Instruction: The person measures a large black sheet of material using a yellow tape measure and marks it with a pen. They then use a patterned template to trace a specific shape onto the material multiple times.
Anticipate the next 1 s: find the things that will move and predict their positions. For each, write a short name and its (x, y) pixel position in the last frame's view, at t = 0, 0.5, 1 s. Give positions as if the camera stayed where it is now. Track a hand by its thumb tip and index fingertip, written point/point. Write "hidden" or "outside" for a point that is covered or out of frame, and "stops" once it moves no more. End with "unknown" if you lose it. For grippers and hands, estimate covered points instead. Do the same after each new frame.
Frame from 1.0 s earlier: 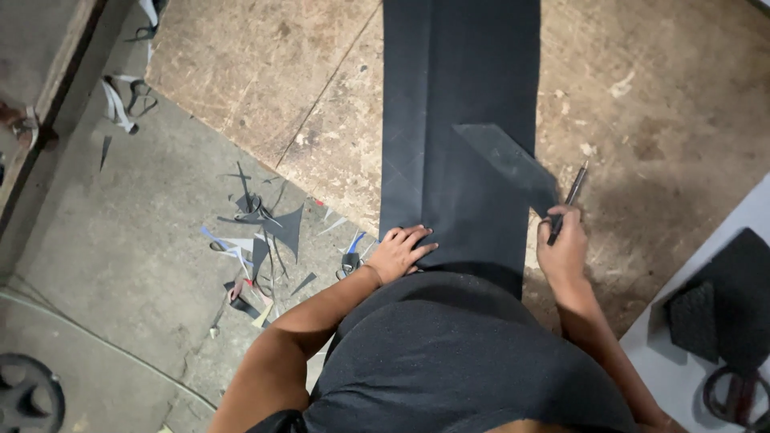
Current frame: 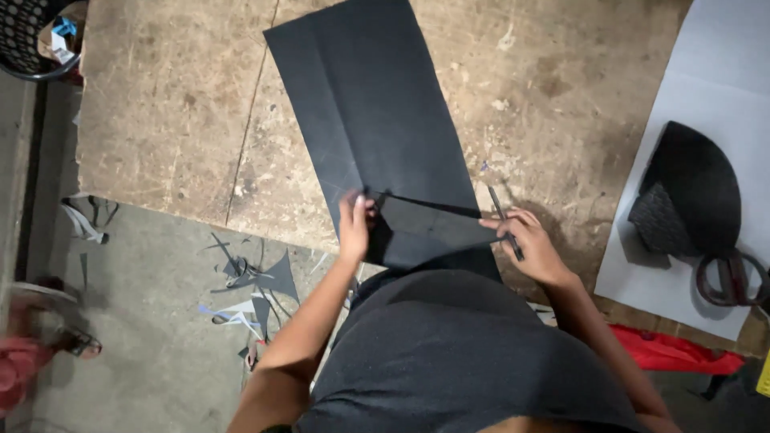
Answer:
black pen: (504, 221) (481, 191) (478, 190)
left hand: (360, 198)/(357, 192) (378, 242)/(374, 215) (351, 238)/(345, 222)
right hand: (496, 238)/(497, 236) (471, 221)/(472, 204) (470, 228)/(469, 207)

